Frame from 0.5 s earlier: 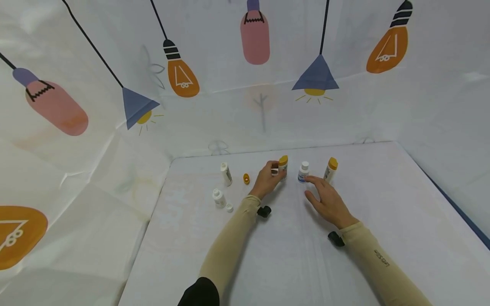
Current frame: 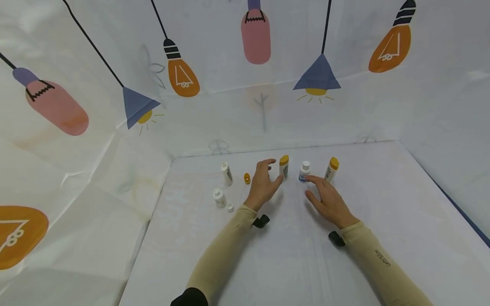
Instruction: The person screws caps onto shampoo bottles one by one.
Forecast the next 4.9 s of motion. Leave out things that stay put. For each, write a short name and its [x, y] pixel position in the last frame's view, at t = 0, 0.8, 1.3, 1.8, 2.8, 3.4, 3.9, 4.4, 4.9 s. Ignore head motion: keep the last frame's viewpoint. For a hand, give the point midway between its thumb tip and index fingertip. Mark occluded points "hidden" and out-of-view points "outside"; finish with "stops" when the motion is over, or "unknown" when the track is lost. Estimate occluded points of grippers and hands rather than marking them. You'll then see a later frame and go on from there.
left hand: [280, 169] [240, 189] [214, 190] [217, 194] stops
right hand: [308, 187] [309, 187] [306, 188] [305, 189] [275, 191] [244, 195] [232, 203] [228, 207] [229, 209]

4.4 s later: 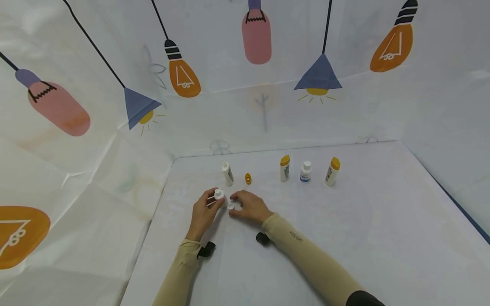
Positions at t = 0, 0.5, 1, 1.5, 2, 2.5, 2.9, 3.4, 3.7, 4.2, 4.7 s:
short white bottle: [219, 198] [219, 197] [219, 197] [219, 197] [228, 193] [241, 194] [245, 196] [248, 198] [250, 200] [252, 201] [253, 203]
small white cap: [231, 207] [231, 206] [235, 206] [242, 199] [253, 189] [260, 189] [262, 189] [263, 192] [262, 194] [262, 197] [261, 198]
left hand: [220, 195] [220, 196] [220, 196] [220, 197] [230, 193] [242, 195] [247, 197] [250, 200] [252, 203] stops
right hand: [229, 207] [230, 209] [233, 210] [240, 202] [253, 192] [257, 191] [260, 192] [260, 194] [262, 197] [261, 200] [261, 202]

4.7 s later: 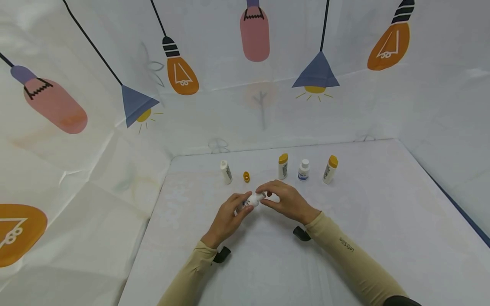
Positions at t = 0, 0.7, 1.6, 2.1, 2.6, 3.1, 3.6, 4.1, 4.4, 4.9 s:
small white cap: [260, 196] [263, 202] [262, 200] [264, 202] stops
right hand: [260, 200] [267, 202] [262, 203] [264, 205] [264, 195] [262, 207] stops

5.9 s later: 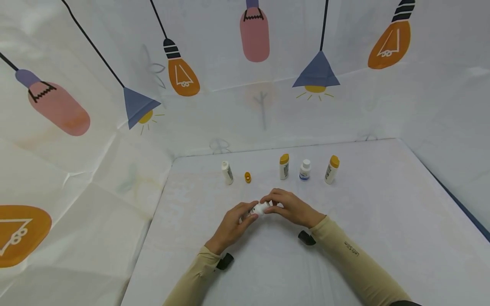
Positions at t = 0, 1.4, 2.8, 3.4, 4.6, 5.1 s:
short white bottle: [257, 209] [261, 205] [293, 181] [295, 182] stops
small white cap: [266, 206] [268, 202] [295, 175] stops
left hand: [258, 212] [264, 207] [297, 182] [298, 183] [231, 161] [222, 162]
right hand: [264, 211] [289, 201] [344, 186] stops

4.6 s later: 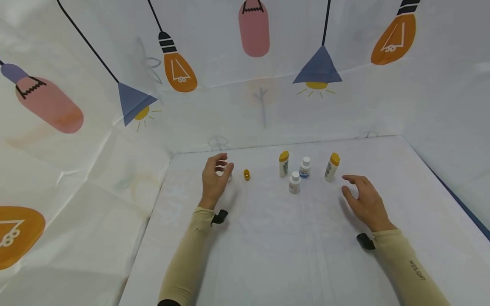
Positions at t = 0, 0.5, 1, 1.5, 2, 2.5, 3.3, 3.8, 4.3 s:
right hand: [348, 184] [347, 185] [343, 184] [330, 178] [308, 180] [277, 187] [254, 177] [248, 176] [249, 172]

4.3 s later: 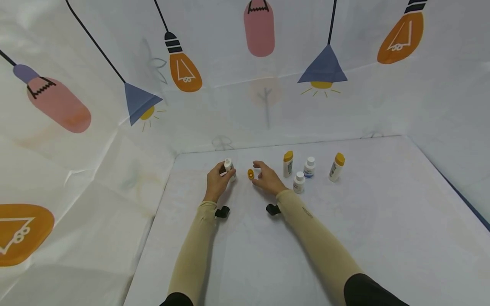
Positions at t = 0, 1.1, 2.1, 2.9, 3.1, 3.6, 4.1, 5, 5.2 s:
tall white shampoo bottle: [229, 168] [229, 168] [229, 169] [235, 179] [237, 181] [241, 185] [242, 188] [245, 192] [246, 192]
yellow cap: [250, 174] [251, 175] [253, 175] [253, 177] [252, 178] [253, 181] [250, 183] [252, 185] [254, 186]
left hand: [232, 166] [232, 167] [231, 168] [240, 179] [241, 182] [244, 187] [246, 188] [248, 193] [250, 193]
right hand: [253, 172] [250, 176] [254, 176] [251, 178] [251, 179] [252, 182] stops

